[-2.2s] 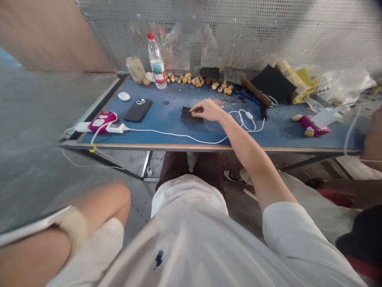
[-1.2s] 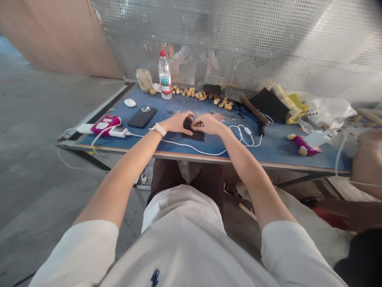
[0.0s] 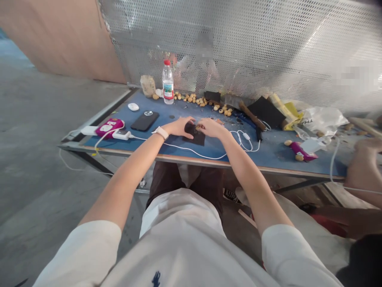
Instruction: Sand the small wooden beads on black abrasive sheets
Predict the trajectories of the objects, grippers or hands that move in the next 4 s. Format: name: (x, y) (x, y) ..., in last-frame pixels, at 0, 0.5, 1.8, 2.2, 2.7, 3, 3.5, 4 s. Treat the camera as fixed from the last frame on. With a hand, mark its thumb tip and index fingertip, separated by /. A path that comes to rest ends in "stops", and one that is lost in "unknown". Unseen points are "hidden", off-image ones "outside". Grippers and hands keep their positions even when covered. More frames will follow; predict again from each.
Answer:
small wooden bead: (199, 128) (197, 133) (201, 129) (200, 128) (203, 130) (203, 136) (200, 129) (202, 134)
left hand: (192, 139)/(195, 122) (190, 134)/(191, 129) unknown

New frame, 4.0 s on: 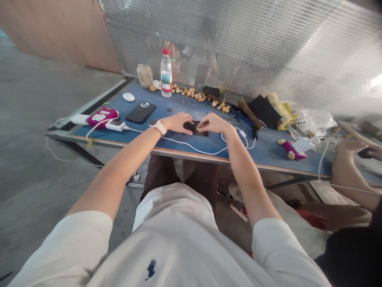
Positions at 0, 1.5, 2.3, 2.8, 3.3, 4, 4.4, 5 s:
right hand: (198, 129)/(195, 128) (202, 130)/(200, 128) (204, 131)/(202, 129) (204, 136)/(203, 132) (204, 132)/(203, 129) (203, 130)/(200, 128) (201, 130)/(199, 128) (196, 127)/(193, 126)

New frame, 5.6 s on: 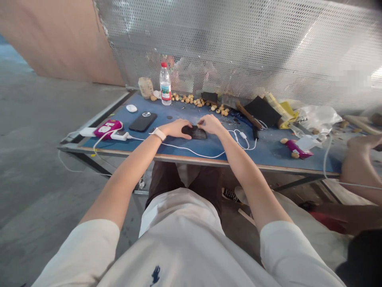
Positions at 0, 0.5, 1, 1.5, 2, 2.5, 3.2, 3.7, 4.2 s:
small wooden bead: (199, 124) (196, 132) (196, 130) (198, 126) (200, 123) (204, 129) (200, 125) (198, 130) (196, 128)
left hand: (191, 139)/(192, 129) (191, 139)/(193, 129) (191, 139)/(193, 130) (191, 139)/(193, 130) (191, 139)/(193, 128) (185, 132)/(188, 125) (191, 134)/(193, 126) (190, 136)/(193, 131) (190, 139)/(194, 131)
right hand: (199, 128)/(196, 126) (196, 132)/(193, 131) (196, 132)/(193, 131) (197, 129)/(194, 127) (200, 125)/(196, 123) (202, 130)/(205, 127) (198, 128)/(197, 127) (195, 133)/(197, 131) (196, 131)/(194, 131)

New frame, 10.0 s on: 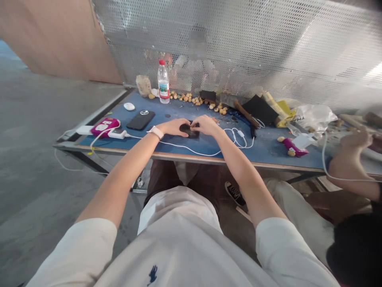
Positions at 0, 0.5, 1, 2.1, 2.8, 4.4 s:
small wooden bead: (192, 128) (190, 131) (190, 131) (193, 136) stops
right hand: (192, 130)/(190, 130) (190, 131)/(187, 132) (190, 134)/(188, 133) (190, 137)/(189, 136) stops

